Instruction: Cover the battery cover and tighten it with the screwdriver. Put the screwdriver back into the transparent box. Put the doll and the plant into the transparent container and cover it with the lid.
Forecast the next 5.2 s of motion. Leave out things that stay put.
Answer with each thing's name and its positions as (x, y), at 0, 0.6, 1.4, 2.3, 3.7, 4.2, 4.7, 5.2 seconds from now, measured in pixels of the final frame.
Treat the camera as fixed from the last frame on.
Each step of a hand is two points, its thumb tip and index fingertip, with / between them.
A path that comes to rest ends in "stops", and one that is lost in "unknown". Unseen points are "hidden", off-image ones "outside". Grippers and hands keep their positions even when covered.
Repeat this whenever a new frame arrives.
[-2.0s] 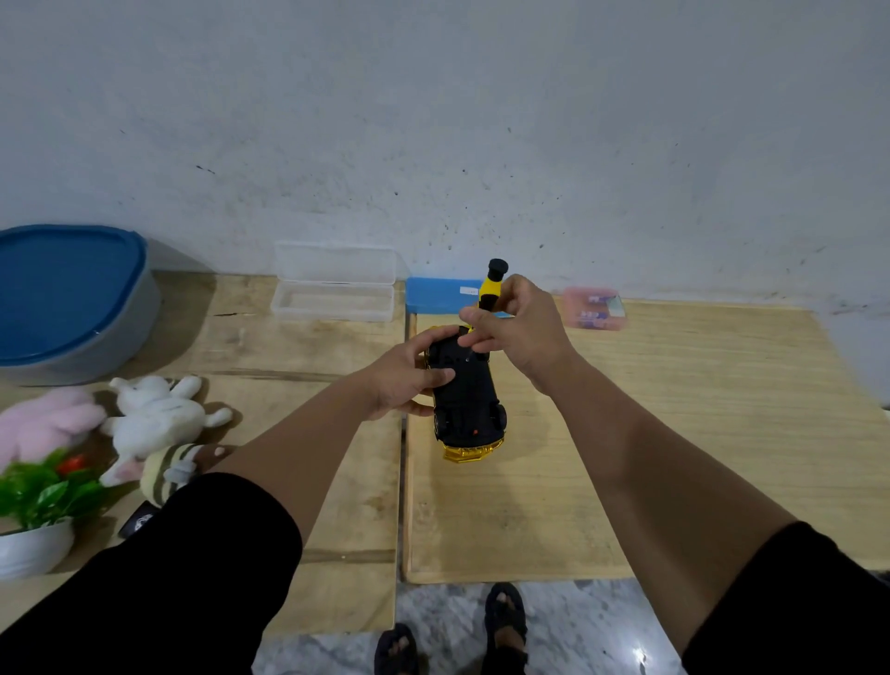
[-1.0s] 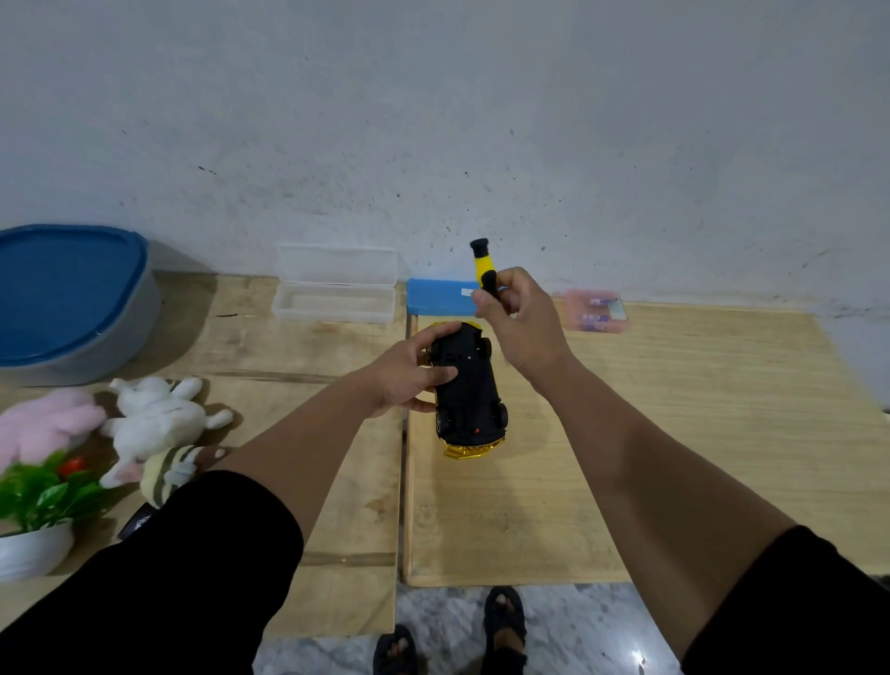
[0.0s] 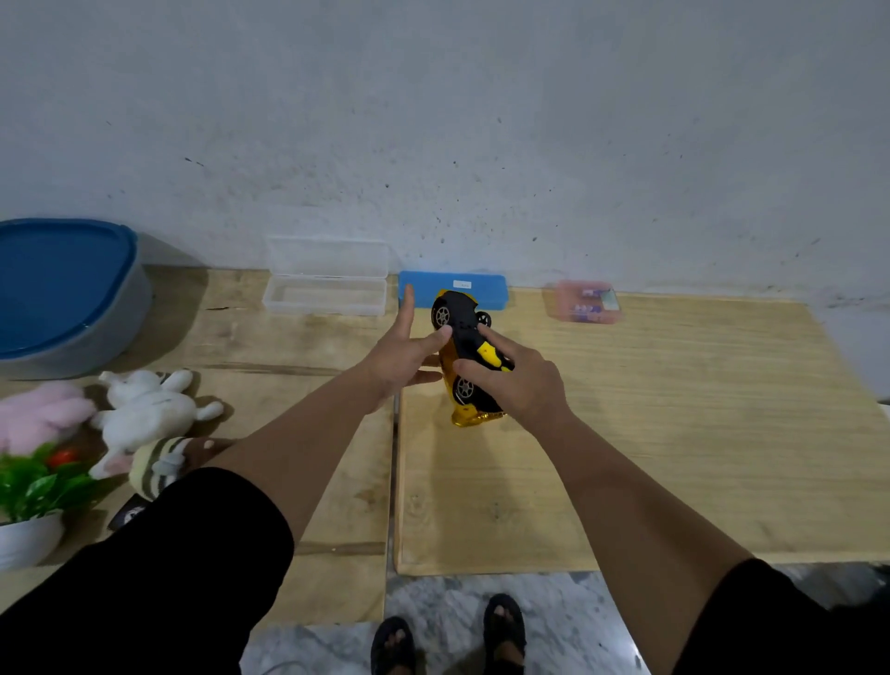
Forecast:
gold toy car: (466, 356) (459, 405) (451, 444) hidden hidden hidden hidden hidden
yellow and black screwdriver: (492, 358) (529, 378) (528, 391) (315, 286) stops
small transparent hinged box: (327, 281) (327, 281) (327, 281) (327, 281) (322, 294) (333, 294) (334, 289) (358, 282)
left hand: (450, 327)/(414, 288) (490, 374)/(452, 347) (484, 410)/(427, 383) (281, 308)/(264, 223) (292, 309)/(285, 284) (289, 318)/(294, 294) (297, 281)/(302, 261) (162, 266)/(153, 231)
right hand: (456, 359)/(477, 320) (507, 384)/(521, 348) (513, 396)/(514, 350) (298, 290)/(301, 251) (324, 304)/(332, 282) (344, 303)/(327, 276) (335, 291)/(329, 265) (222, 284)/(210, 237)

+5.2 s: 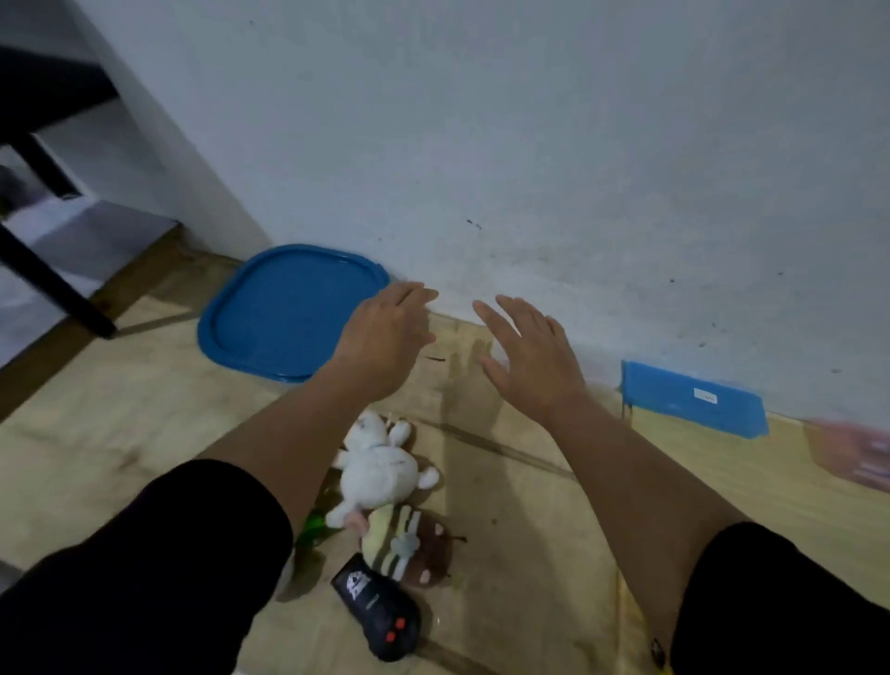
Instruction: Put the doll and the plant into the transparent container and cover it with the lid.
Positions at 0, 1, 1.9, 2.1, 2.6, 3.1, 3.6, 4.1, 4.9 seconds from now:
blue container lid: (289, 310) (294, 305) (289, 298) (284, 287) (85, 365) (54, 498) (91, 471) (105, 464) (105, 464)
pink plush toy: (280, 438) (280, 438) (280, 438) (280, 438) (280, 438) (280, 438) (280, 438) (280, 438) (312, 432)
white plush doll: (377, 469) (377, 469) (377, 469) (377, 469) (377, 469) (377, 469) (377, 469) (377, 469) (365, 448)
left hand: (434, 328)/(431, 290) (265, 374)/(272, 311) (263, 382)/(257, 295) (255, 369)/(245, 285) (12, 481)/(27, 381) outside/(7, 509) (40, 544)/(55, 487) (232, 459)/(249, 419) (318, 458)/(330, 447)
right hand: (482, 356)/(481, 306) (299, 383)/(306, 363) (285, 353)/(318, 315) (282, 347)/(312, 304) (61, 463)/(152, 431) (36, 593)/(90, 524) (75, 543)/(119, 495) (269, 505)/(308, 432) (352, 490)/(358, 441)

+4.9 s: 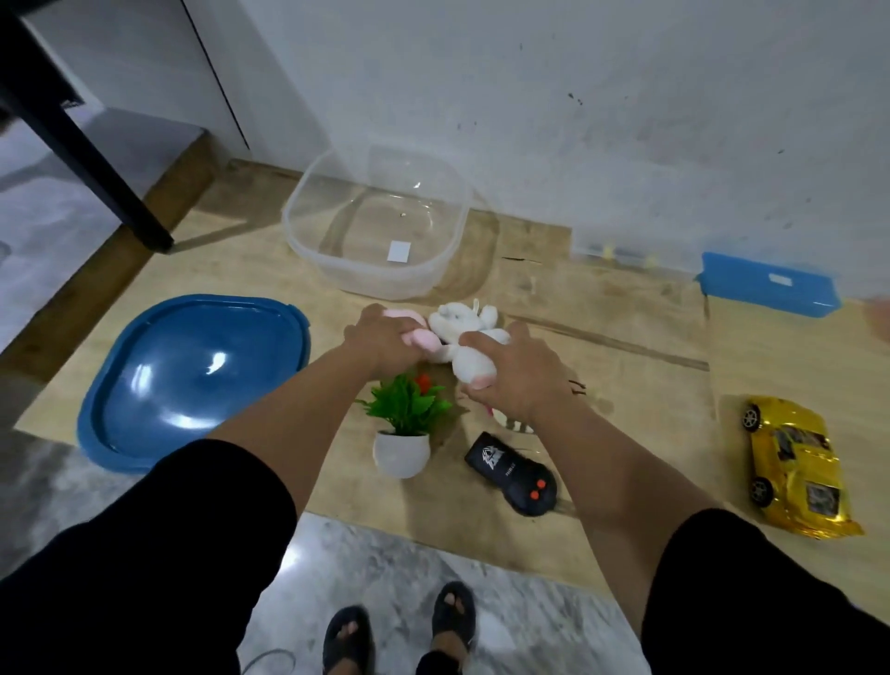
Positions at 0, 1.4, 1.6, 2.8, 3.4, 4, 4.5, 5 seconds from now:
pink plush toy: (412, 331) (365, 220) (362, 220) (348, 185) stops
white plush doll: (469, 342) (389, 197) (383, 186) (404, 192) stops
brown striped bee plush: (517, 413) (426, 242) (424, 231) (415, 230) stops
small plant in white pot: (405, 429) (405, 429) (405, 429) (405, 429) (424, 430) (389, 313) (338, 202) (335, 213)
black remote control: (512, 475) (512, 475) (512, 475) (512, 475) (488, 462) (462, 310) (363, 203) (364, 226)
left hand: (439, 347)/(433, 344) (355, 190)/(370, 149) (362, 197)/(371, 147) (415, 340)/(408, 280) (425, 490)/(434, 402) (387, 365)/(377, 317) (341, 237)/(334, 202) (337, 249)/(350, 167)
right hand: (467, 379)/(463, 335) (375, 203)/(383, 176) (355, 181)/(384, 145) (457, 337)/(465, 298) (462, 476)/(480, 437) (436, 322)/(450, 255) (338, 212)/(356, 157) (350, 216)/(365, 174)

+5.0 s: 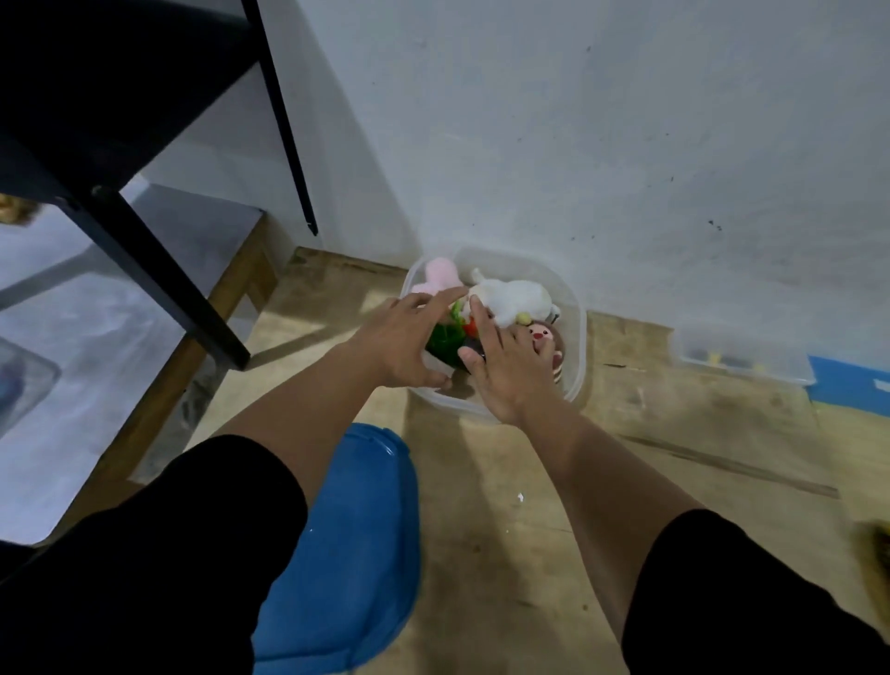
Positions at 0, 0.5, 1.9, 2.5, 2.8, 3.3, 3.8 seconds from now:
blue container lid: (341, 550) (341, 550) (353, 511) (493, 331) stops
black remote control: (495, 364) (491, 384) (491, 384) hidden hidden hidden hidden
left hand: (450, 376)/(463, 285) (447, 365)/(468, 292) (343, 561)/(247, 466) (473, 388)/(433, 306) (476, 379)/(438, 300) (481, 386)/(470, 293) (475, 375)/(469, 281)
right hand: (467, 342)/(480, 294) (480, 344)/(485, 295) (407, 544)/(434, 447) (520, 367)/(555, 313) (516, 355)/(549, 308) (514, 358)/(541, 290) (496, 357)/(527, 296)

